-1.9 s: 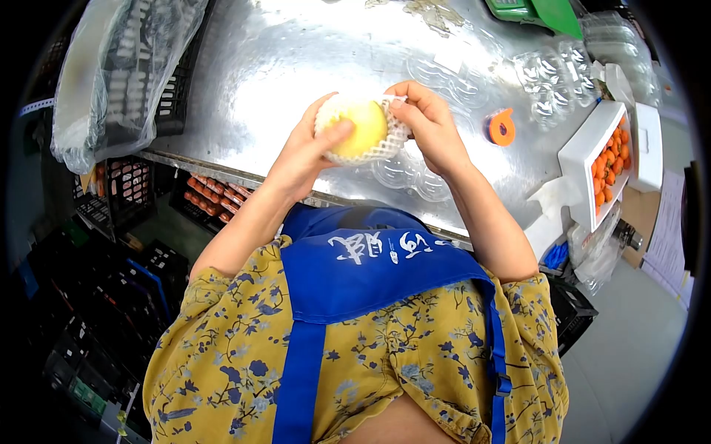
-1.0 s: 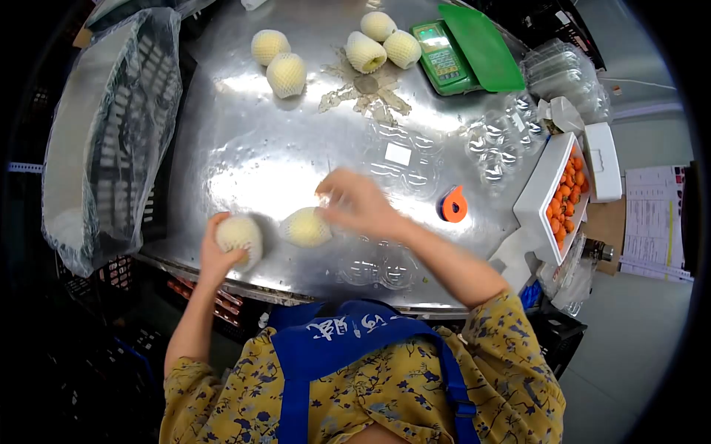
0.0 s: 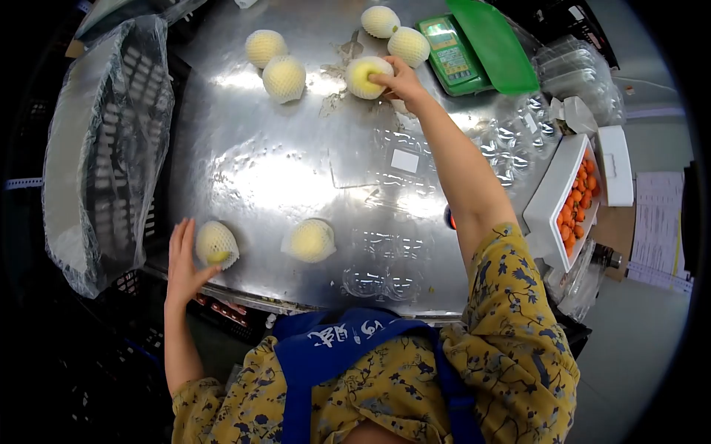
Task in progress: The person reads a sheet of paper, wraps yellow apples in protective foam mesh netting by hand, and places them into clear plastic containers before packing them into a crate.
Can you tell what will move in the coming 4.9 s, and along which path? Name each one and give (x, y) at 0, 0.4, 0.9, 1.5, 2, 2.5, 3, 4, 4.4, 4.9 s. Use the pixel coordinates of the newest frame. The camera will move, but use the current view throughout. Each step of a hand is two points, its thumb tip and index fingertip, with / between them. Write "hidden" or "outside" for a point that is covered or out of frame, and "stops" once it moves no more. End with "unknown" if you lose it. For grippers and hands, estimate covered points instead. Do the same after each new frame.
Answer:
yellow apple: (368, 77) (286, 183) (307, 296) (369, 327) (375, 338) (370, 329) (363, 333) (371, 327) (354, 313) (379, 309)
white foam net sleeve: (366, 78) (288, 172) (351, 259) (351, 346) (347, 344) (345, 343) (348, 344) (337, 327) (343, 332) (340, 299)
left hand: (216, 268)/(193, 221) (318, 198)/(270, 150) (277, 256)/(314, 219) (318, 253)/(354, 244) (348, 279)/(357, 256) (345, 281)/(352, 254) (301, 257)/(350, 245) (351, 279)/(347, 238) (302, 239)/(346, 230) (313, 239)/(344, 228)
right hand: (370, 78)/(379, 65) (321, 176)/(317, 132) (368, 206)/(350, 208) (356, 306)/(368, 233) (374, 291)/(365, 238) (383, 254)/(360, 233) (345, 300)/(371, 252) (366, 279)/(381, 242) (354, 281)/(378, 241) (403, 270)/(367, 224)

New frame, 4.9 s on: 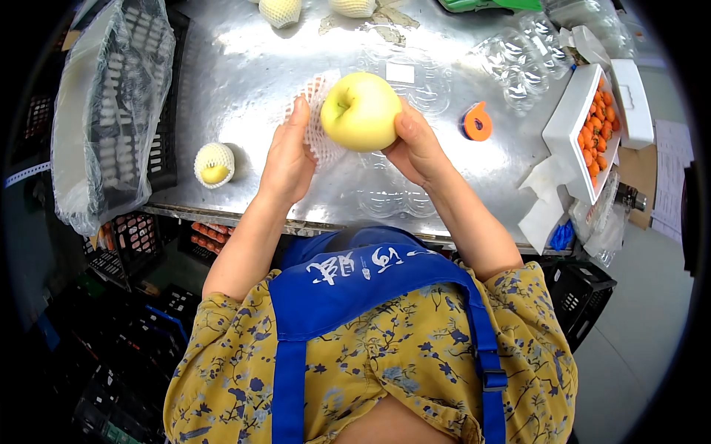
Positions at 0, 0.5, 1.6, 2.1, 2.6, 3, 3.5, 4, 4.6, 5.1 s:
yellow apple: (361, 111) (363, 126) (303, 89) (315, 104) (262, 61) (193, 96) (207, 97) (191, 134) (187, 146) (187, 146)
white foam net sleeve: (319, 120) (312, 111) (306, 139) (312, 145) (278, 86) (196, 84) (211, 86) (191, 129) (186, 143) (186, 143)
golden yellow apple: (353, 6) (353, 6) (353, 6) (353, 6) (353, 6) (353, 6) (353, 6) outside (334, 24) (314, 77)
white foam net sleeve: (353, 6) (353, 6) (353, 6) (353, 6) (353, 6) (353, 6) (353, 6) outside (337, 34) (312, 63)
left hand: (301, 96)/(338, 97) (369, 162)/(360, 113) (257, 86)/(307, 81) (282, 88)/(318, 85) (214, 52)/(258, 40) (201, 90)/(186, 81) (205, 95)/(197, 86) (193, 146)/(180, 121) (239, 96)/(238, 78) (307, 58)/(287, 44)
right hand: (400, 114)/(362, 91) (394, 88)/(340, 111) (301, 125)/(301, 56) (318, 131)/(309, 66) (271, 36)/(252, 48) (210, 88)/(204, 71) (225, 95)/(221, 86) (329, 4)/outside (315, 37)/outside (330, 65)/(343, 53)

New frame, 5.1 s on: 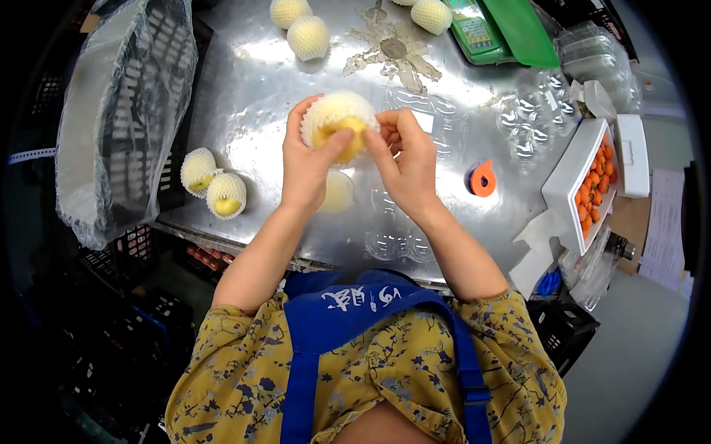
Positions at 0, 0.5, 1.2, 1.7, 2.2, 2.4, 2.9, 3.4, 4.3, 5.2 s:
golden yellow apple: (339, 128) (353, 169) (370, 160) (364, 154) (353, 154) (354, 155) (399, 140) (400, 127) (406, 104) outside
white foam net sleeve: (339, 113) (396, 152) (333, 140) (399, 172) (389, 174) (391, 124) (351, 131) (352, 111) (358, 125) (361, 2)
left hand: (345, 126)/(323, 100) (313, 164)/(361, 138) (394, 187)/(373, 139) (318, 133)/(374, 126) (313, 128)/(367, 123) (311, 128)/(367, 123) (334, 112)/(380, 108) (387, 131)/(383, 97) (333, 83)/(379, 95) outside
right hand: (365, 136)/(378, 123) (410, 124)/(390, 127) (398, 167)/(401, 138) (369, 192)/(399, 132) (369, 194)/(389, 151) (365, 198)/(368, 165) (421, 170)/(413, 119) (445, 113)/(392, 119) (424, 137)/(426, 81) outside

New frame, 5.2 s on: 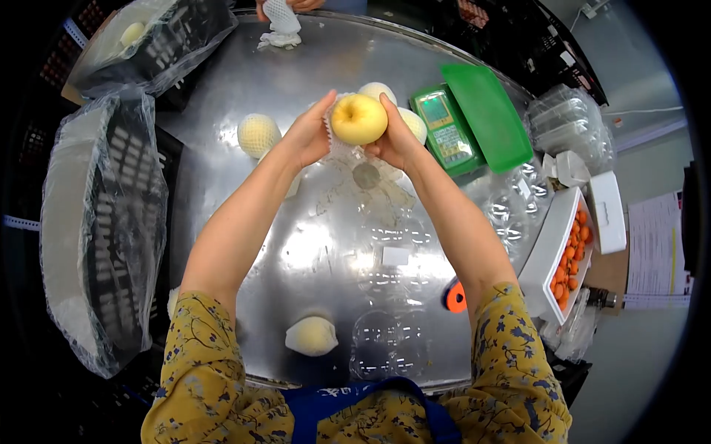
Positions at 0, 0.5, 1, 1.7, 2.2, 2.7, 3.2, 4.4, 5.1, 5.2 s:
golden yellow apple: (359, 119) (328, 69) (340, 73) (313, 69) (315, 65) (290, 61) (298, 62) (304, 67) (379, 254) (394, 280)
white foam net sleeve: (332, 130) (329, 94) (324, 91) (322, 94) (319, 89) (307, 75) (317, 76) (330, 68) (303, 225) (332, 274)
yellow apple in white foam net: (259, 134) (259, 134) (259, 134) (259, 134) (259, 134) (259, 134) (222, 146) (226, 133) stops
yellow apple in white foam net: (291, 183) (291, 183) (291, 183) (291, 183) (291, 183) (268, 176) hidden hidden (250, 180) (250, 180)
left hand: (335, 92)/(356, 101) (309, 57)/(333, 58) (309, 49)/(339, 60) (295, 58)/(322, 59) (293, 52)/(321, 53) (268, 50)/(295, 46) (278, 48)/(306, 47) (284, 50)/(312, 50) (330, 278)/(332, 231) (305, 284)/(334, 255)
right hand: (384, 95)/(356, 116) (348, 66)/(353, 60) (355, 53)/(331, 77) (321, 78)/(334, 48) (318, 76)/(343, 50) (240, 151)/(257, 117) (219, 169)/(212, 145) (234, 174)/(244, 146) (420, 275)/(382, 230) (433, 323)/(405, 255)

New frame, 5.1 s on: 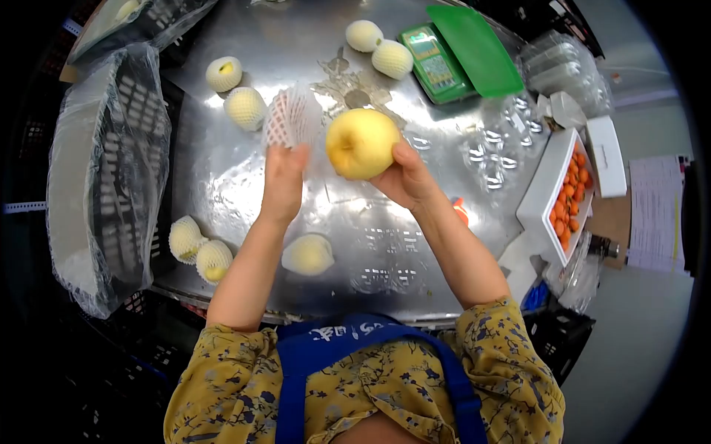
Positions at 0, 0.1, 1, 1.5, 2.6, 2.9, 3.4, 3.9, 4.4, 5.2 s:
yellow apple in white foam net: (308, 254) (308, 254) (308, 254) (308, 254) (308, 254) (308, 254) (314, 253) (296, 243) (290, 238) (280, 239)
golden yellow apple: (363, 143) (378, 164) (365, 304) (384, 267) (381, 228) stops
white foam net sleeve: (291, 119) (320, 168) (374, 276) (389, 271) (383, 230) stops
yellow apple: (392, 59) (392, 59) (392, 59) (392, 59) (392, 59) (392, 59) (392, 59) (392, 59) (390, 55) (366, 140)
white foam net sleeve: (392, 59) (392, 59) (392, 59) (392, 59) (392, 59) (392, 59) (392, 59) (392, 59) (390, 55) (367, 136)
left hand: (312, 145)/(316, 116) (290, 158)/(320, 142) (374, 347)/(377, 280) (385, 289)/(369, 243) (271, 230)/(268, 219) (251, 218)/(249, 211) (324, 266)/(318, 231) (304, 259)/(306, 228) (301, 246)/(295, 205) (379, 159)/(342, 115)
right hand: (396, 140)/(362, 114) (413, 187)/(384, 134) (394, 288)/(390, 277) (387, 296)/(402, 249) (392, 221)/(404, 190) (380, 220)/(390, 188) (389, 177)/(396, 156) (403, 160)/(409, 139) (386, 66)/(405, 36) (372, 167)/(395, 110)

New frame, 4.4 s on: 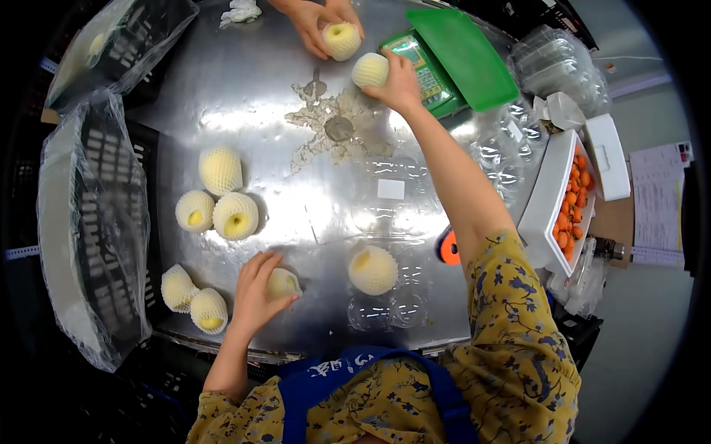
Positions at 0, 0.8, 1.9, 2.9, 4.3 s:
yellow apple: (371, 72) (348, 194) (353, 298) (353, 316) (375, 298)
white foam net sleeve: (371, 72) (348, 190) (373, 294) hidden (367, 329)
left hand: (290, 298)/(279, 258) (360, 221)/(314, 167) (368, 318)/(338, 261) (305, 301)/(347, 267) (342, 286)/(382, 275)
right hand: (367, 88)/(385, 50) (352, 232)/(375, 157) (396, 317)/(391, 296) (384, 368)/(420, 347) (390, 325)/(421, 291)

